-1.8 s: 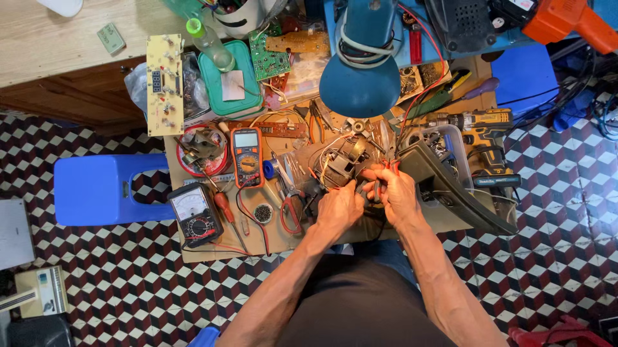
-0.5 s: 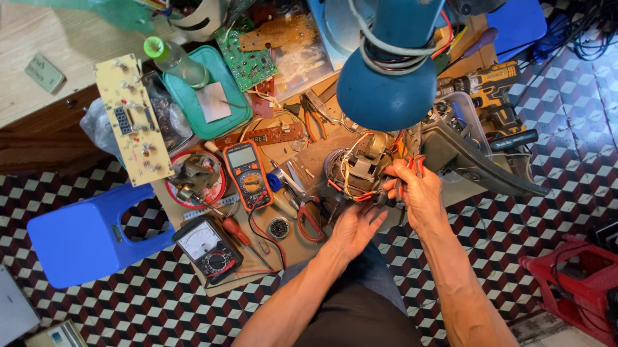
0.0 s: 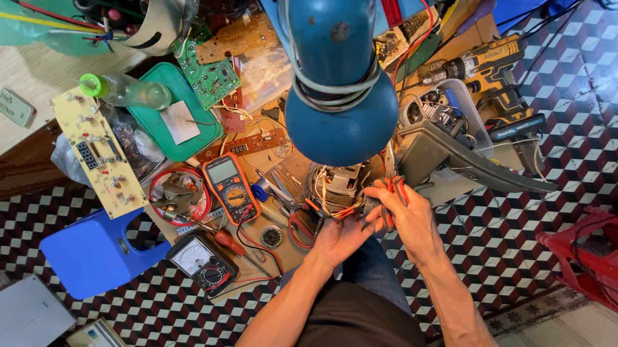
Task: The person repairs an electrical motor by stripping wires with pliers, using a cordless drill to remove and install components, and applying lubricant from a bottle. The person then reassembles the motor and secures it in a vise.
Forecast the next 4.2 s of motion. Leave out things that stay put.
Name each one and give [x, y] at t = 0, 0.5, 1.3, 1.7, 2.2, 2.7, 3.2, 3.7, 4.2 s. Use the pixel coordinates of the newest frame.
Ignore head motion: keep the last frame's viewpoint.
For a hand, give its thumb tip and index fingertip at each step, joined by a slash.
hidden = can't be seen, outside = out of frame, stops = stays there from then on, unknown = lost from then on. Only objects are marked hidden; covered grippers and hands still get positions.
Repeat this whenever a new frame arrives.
red-handled long-nose pliers: [393, 195] [396, 244] [395, 244] [407, 247] [394, 273] [383, 273] [364, 272] [347, 279] [340, 261]
fan motor with grey stand: [346, 185] [339, 208] [334, 217] [342, 184] [342, 174] [337, 174] [336, 177] [332, 179] [334, 173]
left hand: [346, 202]/[360, 194] [344, 209]/[355, 202] [340, 217]/[348, 215] [343, 212]/[351, 208] [349, 208]/[357, 208] [350, 221]/[348, 211] [348, 225]/[346, 212] [346, 229]/[345, 215] [350, 233]/[349, 218]
right hand: [384, 190]/[377, 182] [393, 251]/[381, 254] [393, 256]/[383, 257] [404, 260]/[392, 257] [391, 285]/[379, 279] [380, 286]/[368, 277] [362, 280]/[349, 277] [346, 287]/[330, 285] [336, 263]/[323, 267]

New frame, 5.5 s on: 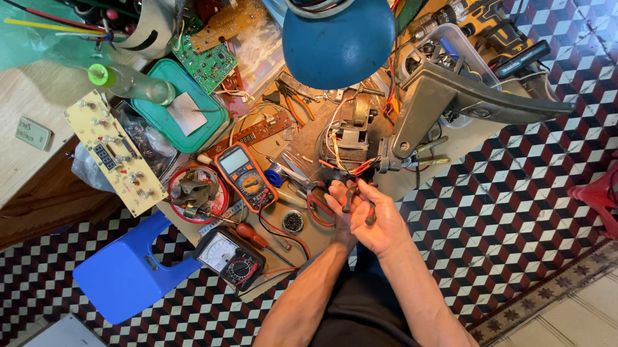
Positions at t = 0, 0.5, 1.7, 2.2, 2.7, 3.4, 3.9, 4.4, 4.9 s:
red-handled long-nose pliers: [354, 191] [357, 191] [352, 201] [359, 200] [368, 205] [371, 209] [375, 194] [368, 206] [404, 216]
left hand: [361, 191]/[351, 182] [330, 193]/[344, 189] [340, 189]/[340, 178] [338, 192]/[341, 180] [344, 185]/[380, 183] [361, 189]/[370, 196] [357, 189]/[366, 184] [366, 187]/[370, 175] [367, 185]/[361, 175]
right hand: [362, 180]/[349, 182] [363, 179]/[352, 183] [359, 187]/[341, 190] [364, 183]/[352, 191] [362, 183]/[356, 191] [368, 177]/[365, 195] [375, 174]/[365, 189] [370, 200]/[347, 209] [399, 221]/[381, 223]

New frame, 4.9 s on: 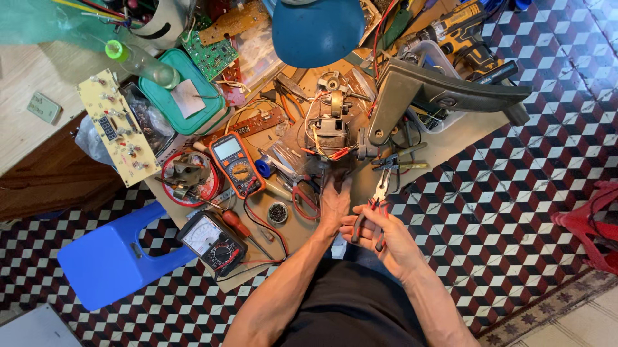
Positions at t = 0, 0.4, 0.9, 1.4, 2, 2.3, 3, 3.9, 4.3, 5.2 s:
red-handled long-nose pliers: [377, 204] [372, 198] [385, 183] [382, 189] [342, 197] [346, 200] [354, 196] [349, 186] [345, 185] [344, 179]
fan motor with grey stand: [331, 130] [332, 128] [346, 125] [353, 128] [335, 132] [331, 134] [330, 133] stops
left hand: [348, 179]/[344, 171] [341, 180]/[346, 178] [349, 172]/[354, 170] [360, 166]/[365, 164] [338, 187]/[347, 183] [334, 188]/[342, 187] [344, 197]/[342, 193] [352, 177]/[342, 168] [346, 172]/[343, 165] [347, 173]/[344, 164]
right hand: [371, 208]/[356, 211] [368, 207]/[366, 213] [387, 199]/[399, 195] [378, 195]/[371, 206] [345, 197]/[329, 201] [340, 204]/[328, 209] [350, 207]/[344, 205] [341, 190]/[338, 181] [336, 193]/[331, 182] [333, 182]/[331, 180]

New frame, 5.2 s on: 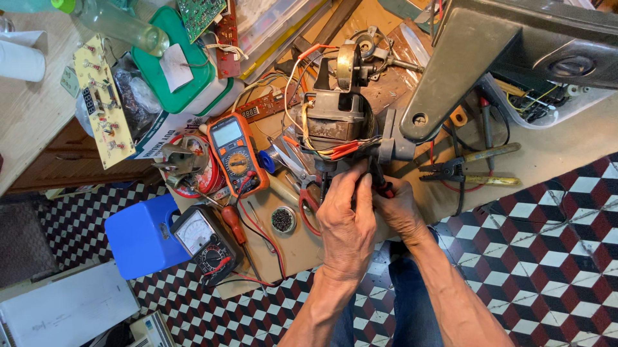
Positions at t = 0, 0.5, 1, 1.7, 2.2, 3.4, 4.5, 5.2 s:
red-handled long-nose pliers: [382, 185] [380, 186] [423, 237] [364, 217] [362, 205] [394, 203] [394, 250] [365, 229]
fan motor with grey stand: [336, 116] [336, 117] [355, 107] [367, 109] [374, 119] [370, 118] [357, 113] [358, 117]
left hand: [366, 180]/[363, 166] [363, 181]/[360, 167] [359, 197]/[359, 179] [359, 203]/[380, 207] [367, 212]/[377, 193] [374, 204]/[387, 202] [358, 200]/[380, 208] [361, 209]/[378, 208]
right hand: [365, 187]/[364, 185] [362, 191]/[362, 191] [410, 244]/[402, 247] [357, 216]/[337, 221] [370, 182]/[344, 190] [401, 180]/[378, 203] [379, 254]/[360, 253] [369, 205]/[353, 209]

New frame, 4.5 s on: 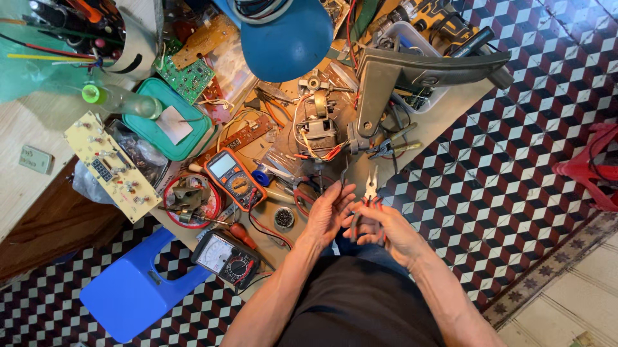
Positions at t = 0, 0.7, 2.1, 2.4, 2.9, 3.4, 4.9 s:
red-handled long-nose pliers: [369, 200] [350, 196] [398, 200] [392, 203] [376, 207] [348, 211] [349, 211]
left hand: [336, 183]/[349, 185] [336, 189]/[346, 186] [340, 185]/[354, 184] [337, 186]/[352, 182] [345, 185]/[346, 172] [346, 160]/[338, 176] [345, 161]/[346, 166]
right hand: [363, 205]/[351, 210] [347, 182]/[339, 187] [393, 209]/[380, 208] [386, 214]/[377, 209] [375, 219]/[366, 215] [349, 219]/[335, 222] [349, 214]/[341, 226]

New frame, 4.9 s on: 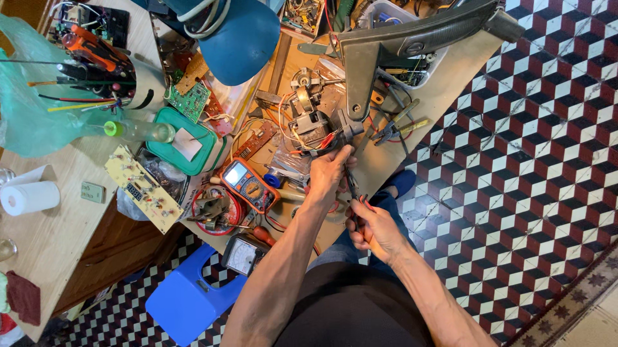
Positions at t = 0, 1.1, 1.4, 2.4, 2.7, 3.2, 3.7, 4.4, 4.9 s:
red-handled long-nose pliers: [356, 198] [370, 213] [391, 207] [417, 102] [413, 47] [342, 38] [324, 62] [317, 54] [316, 55]
fan motor with grey stand: [311, 125] [314, 121] [316, 117] [322, 113] [309, 112] [297, 102] stops
left hand: [348, 149]/[352, 154] [339, 153]/[350, 156] [354, 178]/[356, 170] [355, 133]/[353, 128] [345, 128]/[343, 126] [329, 108]/[336, 105] [345, 103]/[330, 103] [329, 98]/[325, 97] [321, 96]/[330, 92]
right hand: [356, 201]/[350, 214] [366, 221]/[358, 225] [386, 215]/[377, 216] [414, 112]/[406, 118] [414, 58]/[408, 67] [341, 57]/[333, 58] [316, 87]/[319, 87] [311, 75]/[313, 71] [312, 72]/[312, 71]

